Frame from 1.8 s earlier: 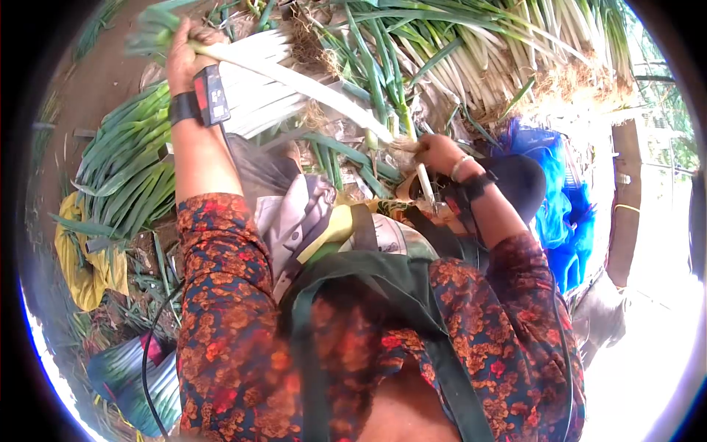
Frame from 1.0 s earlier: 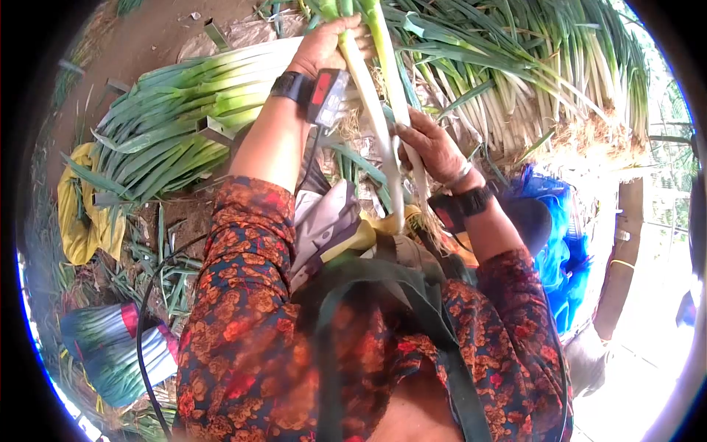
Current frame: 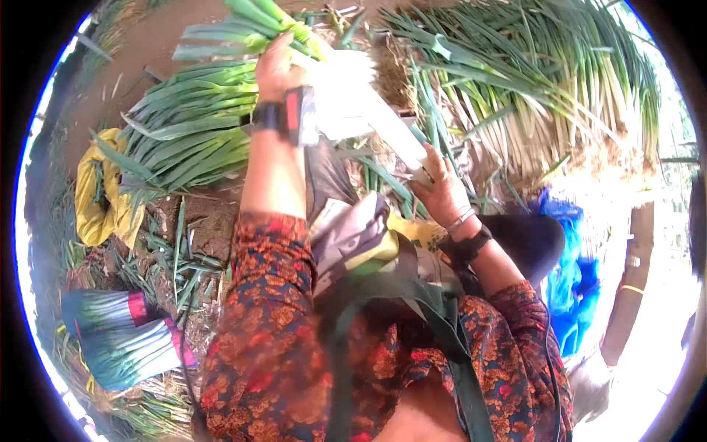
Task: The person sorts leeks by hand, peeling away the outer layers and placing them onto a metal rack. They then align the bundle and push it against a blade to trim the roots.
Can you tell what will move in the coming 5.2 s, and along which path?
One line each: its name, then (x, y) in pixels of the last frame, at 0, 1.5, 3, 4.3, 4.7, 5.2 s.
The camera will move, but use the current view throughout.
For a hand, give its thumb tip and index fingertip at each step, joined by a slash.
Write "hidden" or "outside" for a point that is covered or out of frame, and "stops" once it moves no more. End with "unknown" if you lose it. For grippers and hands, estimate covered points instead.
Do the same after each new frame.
pair of peeled leeks: (331, 72) (273, 100) (256, 94) stops
left hand: (297, 55)/(291, 34) (249, 107)/(244, 95) (62, 130)/(59, 121) unknown
right hand: (414, 184)/(427, 145) (359, 108)/(361, 91) (577, 236)/(568, 244) unknown

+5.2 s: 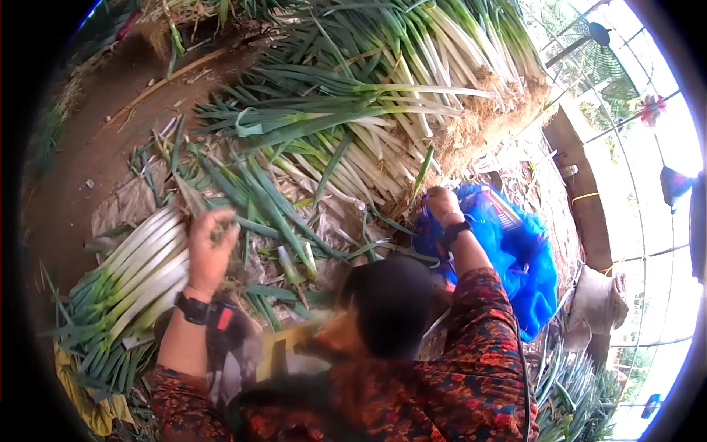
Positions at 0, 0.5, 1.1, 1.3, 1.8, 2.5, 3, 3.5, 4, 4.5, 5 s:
small bunch of leeks: (370, 104) (368, 108) (342, 138) (323, 116) (196, 195) (191, 202) (205, 206) (205, 207) (209, 202) (213, 215) (202, 213)
left hand: (233, 230)/(229, 217) (253, 230)/(250, 217) (250, 225)/(247, 214) (253, 215)/(254, 206) (136, 198)/(149, 186) (148, 213)/(158, 204) (170, 218)/(177, 209) (181, 234)/(188, 219) (192, 230)/(190, 212) (200, 253)/(200, 233) (163, 211)/(166, 208)
right hand: (422, 201)/(427, 196) (417, 113)/(421, 86) (374, 183)/(388, 166) (354, 180)/(368, 157) (279, 295)/(278, 289) (229, 294)/(242, 271) (230, 295)/(238, 290) (211, 208)/(218, 206) (211, 154)/(211, 141) (181, 209)/(182, 195) (249, 285)/(252, 266)

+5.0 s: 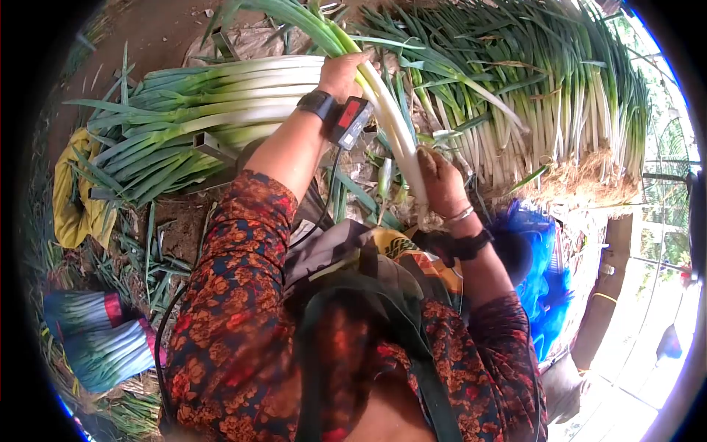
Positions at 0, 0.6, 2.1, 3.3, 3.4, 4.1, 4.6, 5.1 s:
small bunch of leeks: (370, 83) (372, 81) (251, 82) (246, 92) (244, 93) (246, 95) (236, 97) (236, 97)
left hand: (365, 51)/(366, 52) (365, 48)/(384, 45) (217, 92)/(215, 75) (220, 107)/(223, 84) (222, 108)/(224, 85) (221, 109)/(221, 87) (141, 98)/(145, 95) (125, 133)/(115, 140)
right hand: (418, 158)/(422, 147) (409, 181)/(393, 176) (329, 78)/(331, 71) (301, 127)/(309, 118) (296, 130)/(304, 127) (290, 96)/(313, 73) stops

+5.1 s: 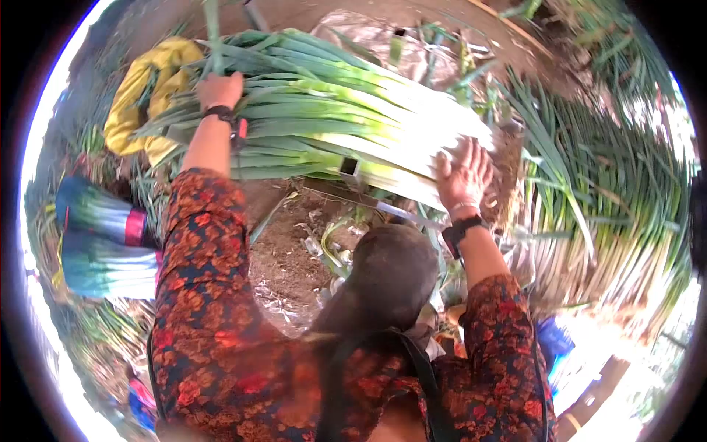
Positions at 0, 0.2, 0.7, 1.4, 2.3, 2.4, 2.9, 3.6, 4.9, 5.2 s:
long leek with broad leaves: (567, 190) (567, 190) (567, 190) (570, 203) (572, 168) (536, 152) (475, 151) (386, 99) (444, 137) (435, 132)
left hand: (233, 77)/(217, 78) (260, 52)/(258, 41) (356, 98)/(356, 89) (341, 87)/(339, 85) (482, 104)/(471, 88) (546, 127)/(534, 116) (513, 113)/(528, 126) (330, 34)/(397, 63) (441, 83)/(443, 100) (440, 88)/(445, 107)
right hand: (442, 156)/(473, 138) (442, 156)/(474, 140) (456, 159)/(469, 144) (587, 247)/(593, 238) (540, 280)/(529, 262) (517, 288)/(507, 271) (564, 276)/(554, 273) (549, 308)/(549, 306) (535, 317)/(547, 307) (509, 311)/(520, 303)

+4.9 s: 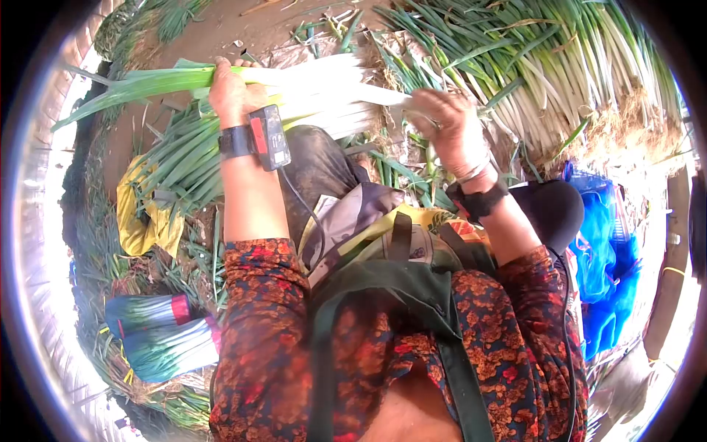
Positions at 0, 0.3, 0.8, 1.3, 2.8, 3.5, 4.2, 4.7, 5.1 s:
long leek with broad leaves: (254, 76) (255, 79) (309, 77) (324, 69) (260, 127) (264, 114) stops
leek with crumpled leaves: hidden hidden hidden hidden hidden hidden (539, 57) (539, 57) (552, 64)
left hand: (217, 61)/(230, 64) (221, 63)/(235, 66) (276, 43)/(309, 38) (301, 30)/(316, 32) (182, 165)/(182, 175) (188, 139)/(188, 141) (240, 40)/(233, 36) (428, 67)/(427, 62) (440, 73)/(438, 71)
right hand: (423, 110)/(422, 92) (405, 130)/(404, 115) (417, 100)/(423, 103) (355, 85)/(355, 79) (365, 113)/(366, 102) (364, 117)/(364, 107) (357, 113)/(358, 108) (533, 90)/(541, 89) (554, 110)/(564, 109)

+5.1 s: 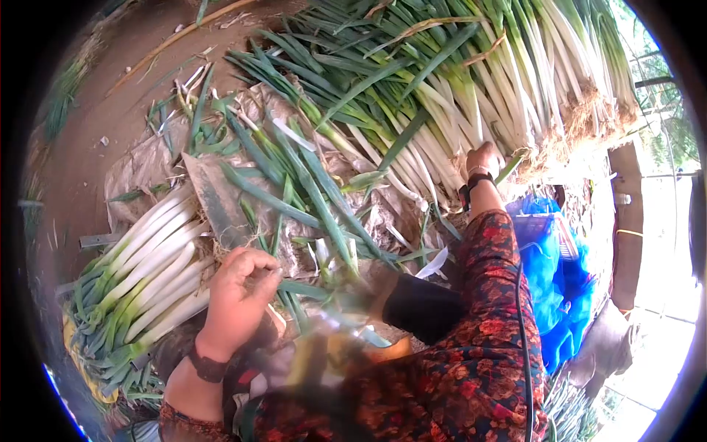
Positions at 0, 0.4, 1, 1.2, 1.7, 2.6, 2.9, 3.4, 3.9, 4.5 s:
leek with crumpled leaves: (468, 91) (448, 90) (185, 220) (169, 266) (187, 314) (146, 376) (131, 401) (127, 371) (78, 312) (115, 247)
left hand: (275, 276)/(272, 270) (277, 286)/(268, 281) (233, 254)/(238, 225) (203, 256)/(183, 242) (168, 283)/(177, 254) (136, 322)/(151, 306) (97, 386)/(90, 377) (127, 339)/(118, 339) (76, 320)/(65, 309) (100, 267)/(100, 258)
right hand: (473, 152)/(487, 144) (430, 148)/(436, 150) (274, 281)/(280, 271) (301, 315)/(314, 297) (187, 260)/(220, 261) (289, 407)/(289, 392) (284, 385)/(277, 368) (273, 393)/(256, 381) (132, 250)/(128, 237) (168, 195)/(170, 189)

